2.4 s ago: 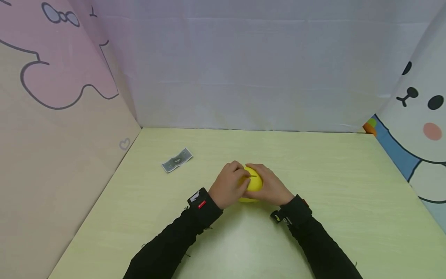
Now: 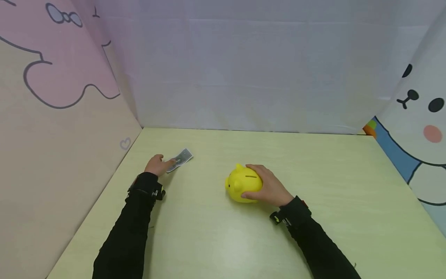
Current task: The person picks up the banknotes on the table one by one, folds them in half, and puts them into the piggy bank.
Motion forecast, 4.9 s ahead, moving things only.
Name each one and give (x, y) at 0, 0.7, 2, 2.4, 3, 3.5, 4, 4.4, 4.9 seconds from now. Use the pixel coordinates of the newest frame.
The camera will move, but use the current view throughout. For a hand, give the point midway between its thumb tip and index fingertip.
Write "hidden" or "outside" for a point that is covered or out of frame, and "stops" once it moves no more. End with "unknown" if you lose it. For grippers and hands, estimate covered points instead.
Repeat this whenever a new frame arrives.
gray-green banknote: (178, 160) (178, 161) (182, 166) (186, 161) (199, 154) (218, 155) (235, 155) (245, 160) (248, 163)
left hand: (167, 158) (168, 162) (169, 160) (173, 157) (185, 153) (203, 154) (219, 155) (226, 158) (230, 159)

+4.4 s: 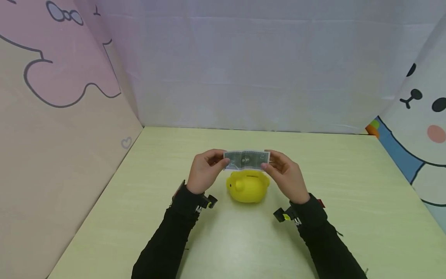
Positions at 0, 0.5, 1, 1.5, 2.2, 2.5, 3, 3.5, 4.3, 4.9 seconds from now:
gray-green banknote: (247, 160) (250, 163) (250, 163) (252, 160) (254, 159) (254, 160) (256, 163) (256, 167) stops
left hand: (228, 158) (231, 159) (230, 159) (230, 156) (234, 157) (237, 159) (243, 162) (248, 166) stops
right hand: (263, 159) (265, 165) (265, 165) (269, 165) (271, 164) (270, 165) (267, 166) (262, 168) stops

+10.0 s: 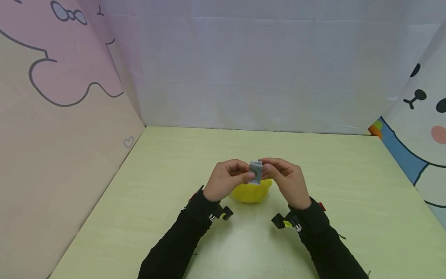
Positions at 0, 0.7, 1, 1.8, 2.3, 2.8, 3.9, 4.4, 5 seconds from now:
right hand: (262, 164) (257, 171) stops

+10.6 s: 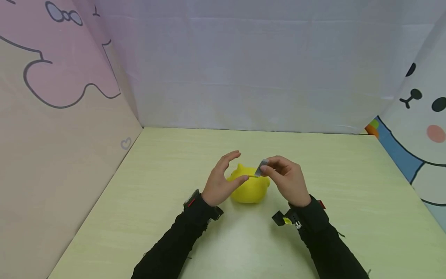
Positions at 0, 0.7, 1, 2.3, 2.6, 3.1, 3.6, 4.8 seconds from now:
gray-green banknote: (261, 168) (259, 167) (257, 169) (254, 173) stops
left hand: (243, 165) (243, 176) stops
right hand: (261, 167) (258, 166) (256, 168) (252, 174) (253, 173) (255, 171) (255, 173) (254, 177)

